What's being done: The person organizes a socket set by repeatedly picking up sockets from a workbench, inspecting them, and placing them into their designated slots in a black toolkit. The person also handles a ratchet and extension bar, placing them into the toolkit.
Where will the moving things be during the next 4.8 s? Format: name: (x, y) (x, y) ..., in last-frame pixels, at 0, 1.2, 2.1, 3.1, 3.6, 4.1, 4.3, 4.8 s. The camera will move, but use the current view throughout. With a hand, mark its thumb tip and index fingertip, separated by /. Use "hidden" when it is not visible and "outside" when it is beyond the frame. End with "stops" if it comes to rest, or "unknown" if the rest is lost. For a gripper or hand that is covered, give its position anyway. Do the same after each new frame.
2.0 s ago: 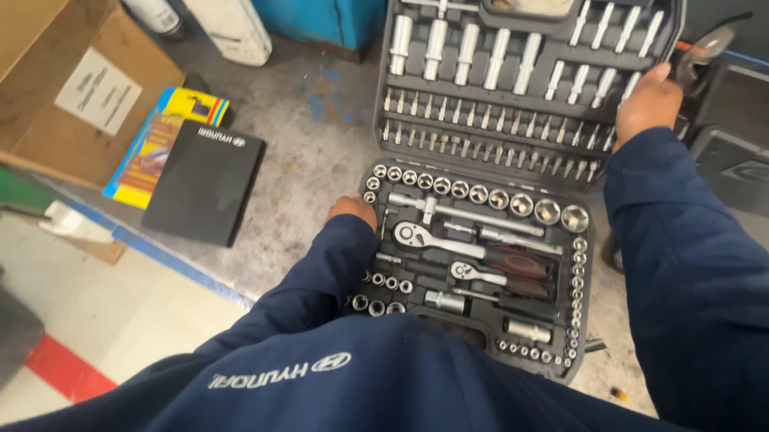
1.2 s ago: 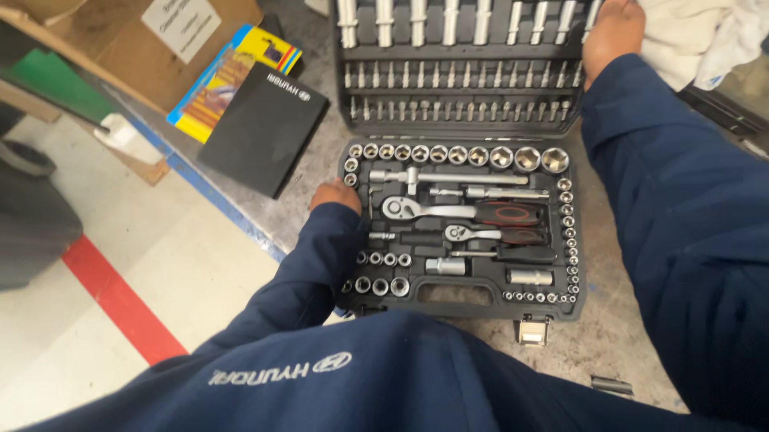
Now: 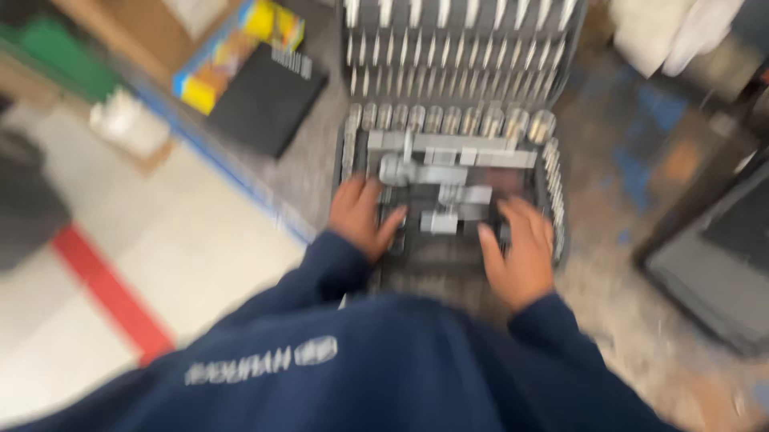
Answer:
black socket set case: (452, 130) (355, 244) stops
large ratchet with red-black handle: (452, 176) (416, 219) (400, 254) (371, 255) (361, 262) (376, 253) (374, 254) (369, 258)
left hand: (403, 203)/(381, 174) (331, 324)/(314, 289) (308, 265)/(335, 260) (277, 211)/(305, 203) (265, 204)/(294, 214) (294, 225)/(278, 179) (300, 229)/(283, 182) (307, 225)/(282, 185)
right hand: (481, 224)/(500, 198) (415, 257)/(416, 235) (386, 289)/(392, 282) (364, 290)/(340, 311) (341, 303)/(326, 331) (348, 287)/(334, 305) (344, 292)/(333, 313) (339, 295)/(331, 315)

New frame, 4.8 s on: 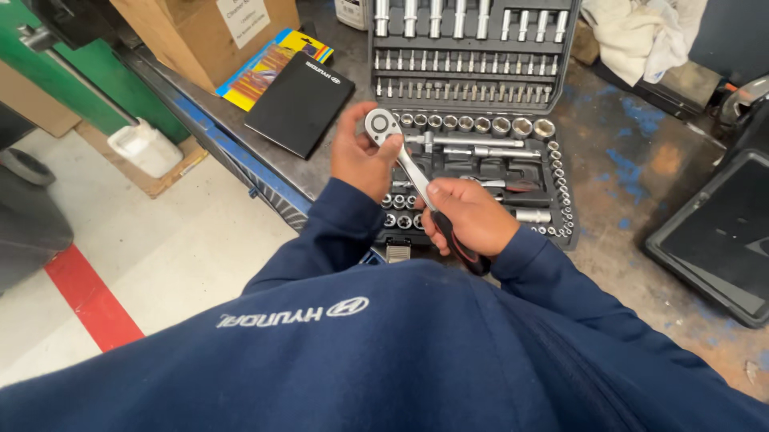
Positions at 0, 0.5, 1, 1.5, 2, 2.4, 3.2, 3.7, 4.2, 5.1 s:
large ratchet with red-black handle: (425, 192) (414, 201) (396, 216) (401, 215) (404, 215) (402, 218) (415, 220) (457, 183) (459, 167) (496, 153)
small ratchet with red-black handle: (497, 184) (497, 184) (497, 184) (497, 184) (497, 184) (497, 184) (497, 184) (497, 184) (497, 184) (477, 194)
left hand: (396, 134)/(377, 101) (382, 152)/(366, 111) (389, 153)/(360, 116) (382, 161)/(365, 114) (374, 162)/(366, 112) (383, 159)/(365, 123) (387, 173)/(372, 130) (399, 198)/(386, 167) (396, 196)/(394, 185) (399, 199)/(397, 191)
right hand: (432, 181)/(420, 205) (425, 191)/(414, 215) (410, 201)/(400, 224) (416, 202)/(402, 224) (419, 201)/(404, 221) (415, 206)/(407, 229) (421, 212)/(414, 231) (455, 191)/(458, 177) (463, 173)/(458, 161) (462, 199)/(461, 182)

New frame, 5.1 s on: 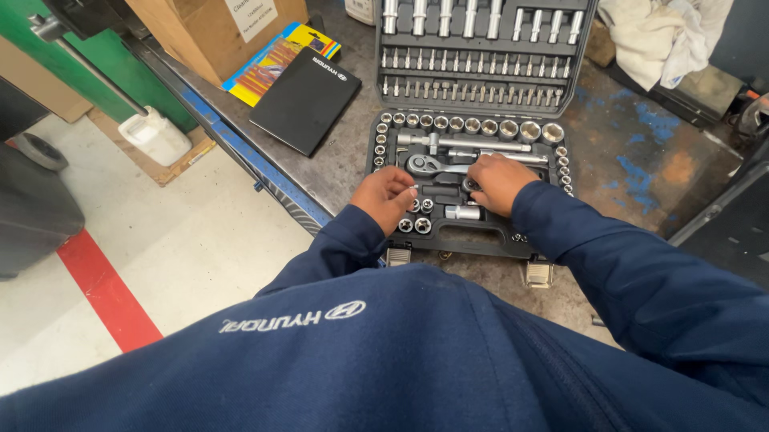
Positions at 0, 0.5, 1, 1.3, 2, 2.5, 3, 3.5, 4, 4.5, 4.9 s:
small ratchet with red-black handle: (493, 187) (468, 149) (471, 159) (484, 156) (495, 168) (504, 148) (505, 151) (494, 150) stops
left hand: (413, 195)/(412, 187) (436, 165)/(431, 134) (430, 146)/(438, 125) (433, 145)/(442, 123) (449, 151)/(448, 122) (455, 137)/(462, 105) (458, 143)/(472, 110) (452, 143)/(465, 113) (447, 145)/(459, 117) (447, 145)/(461, 117) (452, 147)/(465, 117)
right hand: (475, 197)/(475, 181) (457, 140)/(443, 130) (447, 149)/(430, 150) (459, 140)/(436, 163) (459, 153)/(450, 158) (475, 131)/(458, 142) (468, 143)/(460, 151) (459, 145)/(448, 155) (470, 144)/(450, 162) (464, 149)/(452, 158) (463, 152)/(454, 156)

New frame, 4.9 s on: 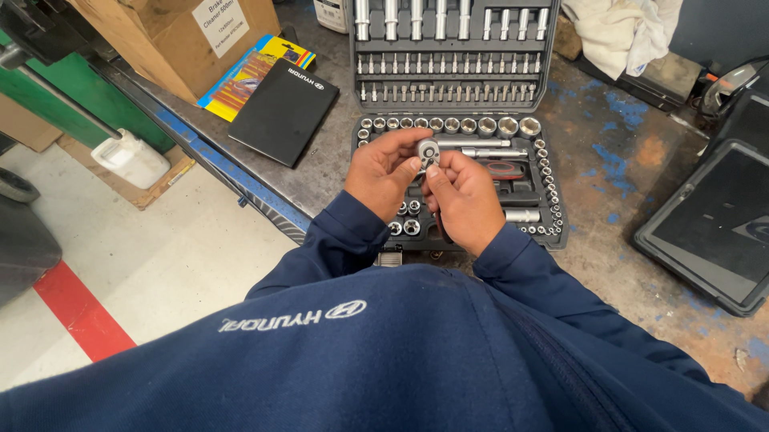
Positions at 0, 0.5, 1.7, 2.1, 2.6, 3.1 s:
right hand: (430, 169)/(422, 173) (428, 170)/(419, 172) (439, 168)/(422, 172) (423, 180)/(419, 178) (437, 170)/(423, 185) (450, 155)/(428, 179)

